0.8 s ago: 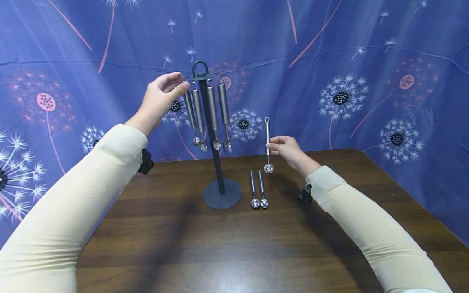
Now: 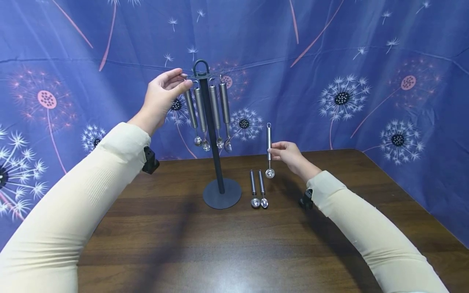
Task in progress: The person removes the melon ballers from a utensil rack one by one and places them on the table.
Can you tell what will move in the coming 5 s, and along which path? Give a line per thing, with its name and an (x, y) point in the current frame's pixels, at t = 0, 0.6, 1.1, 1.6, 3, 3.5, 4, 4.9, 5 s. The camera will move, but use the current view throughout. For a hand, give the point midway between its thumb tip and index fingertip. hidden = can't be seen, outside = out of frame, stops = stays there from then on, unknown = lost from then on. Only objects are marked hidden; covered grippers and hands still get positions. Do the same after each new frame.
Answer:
round steel melon baller: (269, 151) (271, 155) (272, 159) (271, 164) (270, 184) (270, 187) stops
right hand: (274, 149) (276, 154) (276, 157) (276, 162) (275, 181) stops

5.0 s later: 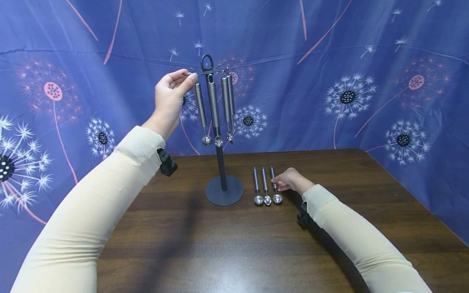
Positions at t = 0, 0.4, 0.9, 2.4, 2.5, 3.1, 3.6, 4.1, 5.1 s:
right hand: (279, 181) (281, 181) (283, 180) (272, 132) (271, 128) (259, 112) (248, 102) (239, 98) (233, 92)

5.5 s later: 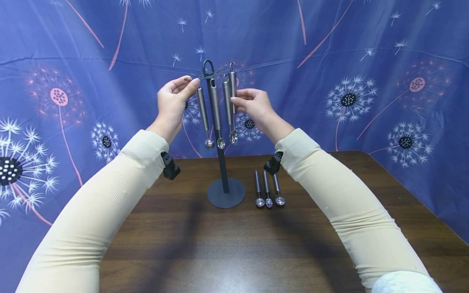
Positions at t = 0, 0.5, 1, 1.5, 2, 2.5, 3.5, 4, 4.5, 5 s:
large steel scoop: (234, 104) (237, 105) (244, 107) (253, 117) (259, 128) (268, 136) (287, 147) (290, 159) (292, 170) (293, 178)
right hand: (236, 95) (238, 95) (247, 97) (256, 106) (262, 117) (272, 126) (292, 137) (295, 148) (296, 160) (297, 168)

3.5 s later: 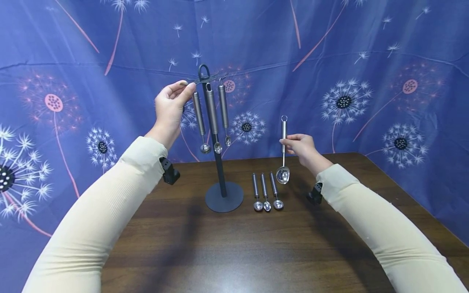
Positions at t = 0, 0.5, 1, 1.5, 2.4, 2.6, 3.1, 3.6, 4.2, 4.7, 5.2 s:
large steel scoop: (284, 150) (288, 161) (290, 172) (291, 180) (289, 184) (288, 185) (287, 189) stops
right hand: (288, 139) (292, 150) (293, 162) (294, 171) (292, 176) (290, 177) (290, 182) (291, 183) (291, 183) (294, 178) (286, 168)

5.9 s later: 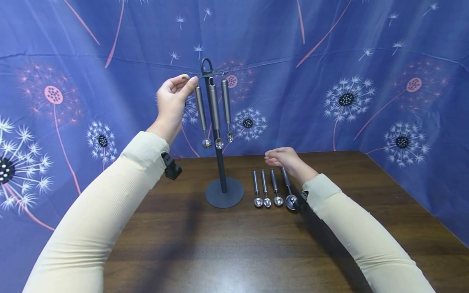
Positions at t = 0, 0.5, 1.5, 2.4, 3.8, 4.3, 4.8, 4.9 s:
small oval steel melon baller: (226, 108) (226, 108) (226, 108) (229, 110) (254, 121) (259, 126) (266, 132) (268, 134)
right hand: (272, 154) (262, 145) (239, 105) (233, 108) (259, 119) (264, 124) (271, 130) (273, 131)

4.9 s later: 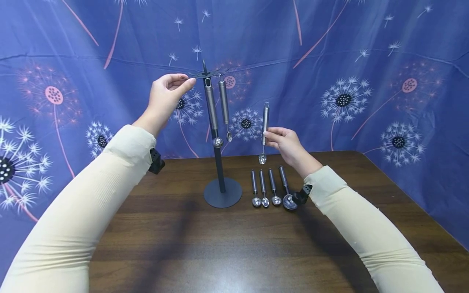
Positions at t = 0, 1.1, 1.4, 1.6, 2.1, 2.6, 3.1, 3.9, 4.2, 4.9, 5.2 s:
small oval steel melon baller: (265, 133) (280, 146) (284, 150) (289, 153) (294, 163) (297, 171) (297, 178) (298, 184) stops
right hand: (270, 131) (285, 143) (290, 147) (294, 150) (299, 160) (302, 169) (302, 175) (303, 182) stops

